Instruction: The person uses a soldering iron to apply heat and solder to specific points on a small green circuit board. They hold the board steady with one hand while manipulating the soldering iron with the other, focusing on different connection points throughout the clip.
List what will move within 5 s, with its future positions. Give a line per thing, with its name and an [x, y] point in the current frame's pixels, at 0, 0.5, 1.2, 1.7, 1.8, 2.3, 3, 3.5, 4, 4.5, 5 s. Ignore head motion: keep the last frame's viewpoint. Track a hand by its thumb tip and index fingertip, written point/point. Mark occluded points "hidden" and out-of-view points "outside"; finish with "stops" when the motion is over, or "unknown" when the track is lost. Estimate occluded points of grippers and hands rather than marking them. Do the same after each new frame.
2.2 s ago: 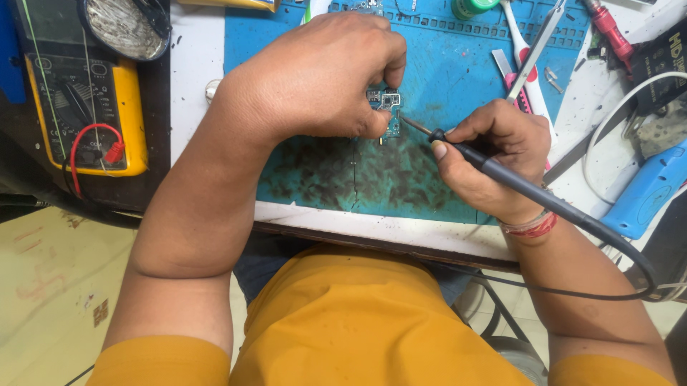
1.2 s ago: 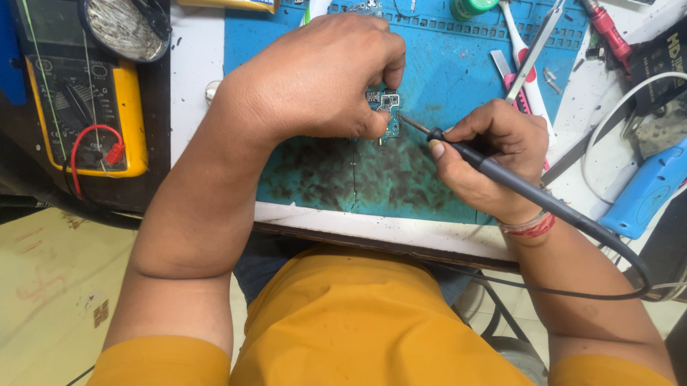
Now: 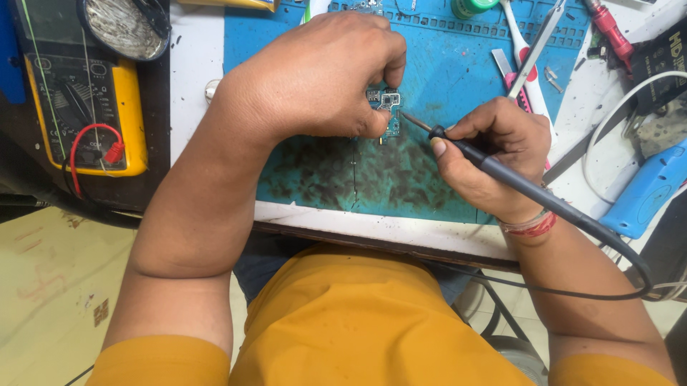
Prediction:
black soldering iron: [506, 175] [505, 177] [540, 162] [549, 158] [547, 158] [555, 151] [509, 180] [507, 165] [537, 153] [505, 169] [498, 172]
small green circuit board: [384, 108] [384, 109] [409, 117] [393, 107] [400, 108] [396, 120] [404, 116] [403, 114] [397, 121] [403, 121] [405, 118]
metal tweezers: [532, 57] [532, 57] [532, 57] [532, 57] [532, 57] [532, 57] [532, 57] [525, 57] [508, 60] [522, 60] [522, 60]
pink utility knife: [521, 94] [521, 94] [521, 94] [521, 94] [521, 94] [521, 94] [521, 94] [495, 90] [527, 101] [553, 109] [553, 109]
white and red toothbrush: [530, 75] [530, 75] [530, 75] [530, 75] [530, 75] [530, 75] [530, 75] [516, 75] [529, 68] [563, 80] [563, 80]
left hand: [380, 119]/[385, 78] [380, 120]/[385, 79] [402, 99]/[397, 66] [389, 143]/[384, 76] [405, 141]/[384, 78] [378, 143]/[410, 81] [376, 131]/[379, 75] [381, 121]/[367, 76] [384, 138]/[377, 74] [367, 120]/[378, 85] [371, 116]/[380, 86]
right hand: [440, 139]/[460, 138] [440, 139]/[460, 138] [500, 112]/[523, 113] [512, 111]/[536, 111] [513, 112]/[537, 110] [526, 107]/[551, 107] [455, 142]/[474, 141] [459, 128]/[478, 123] [496, 116]/[507, 115] [440, 141]/[459, 139] [438, 143]/[458, 140]

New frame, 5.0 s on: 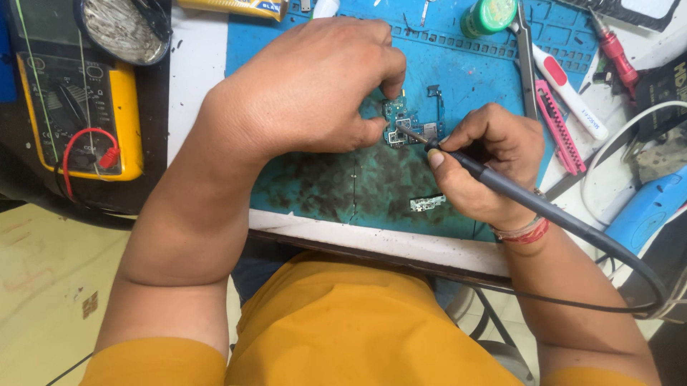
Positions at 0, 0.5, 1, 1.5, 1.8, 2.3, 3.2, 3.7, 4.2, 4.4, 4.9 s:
black soldering iron: [498, 183] [495, 185] [496, 185] [496, 185] [494, 183] [493, 181] [493, 180] [494, 180] [514, 176] [506, 177] [497, 181]
left hand: [371, 123]/[381, 92] [372, 123]/[383, 93] [374, 124]/[384, 93] [374, 125]/[382, 94] [375, 125]/[383, 94] [375, 124]/[383, 93] [375, 125]/[382, 94] [373, 126]/[381, 93] [382, 147]/[386, 75] [377, 147]/[390, 79] [375, 146]/[389, 86]
right hand: [438, 152]/[458, 150] [435, 151]/[457, 151] [437, 153]/[457, 152] [437, 152]/[457, 151] [436, 151]/[456, 150] [436, 150]/[457, 148] [434, 148]/[456, 146] [434, 147]/[455, 146] [454, 141]/[472, 142] [443, 144]/[462, 143] [435, 149]/[456, 147]

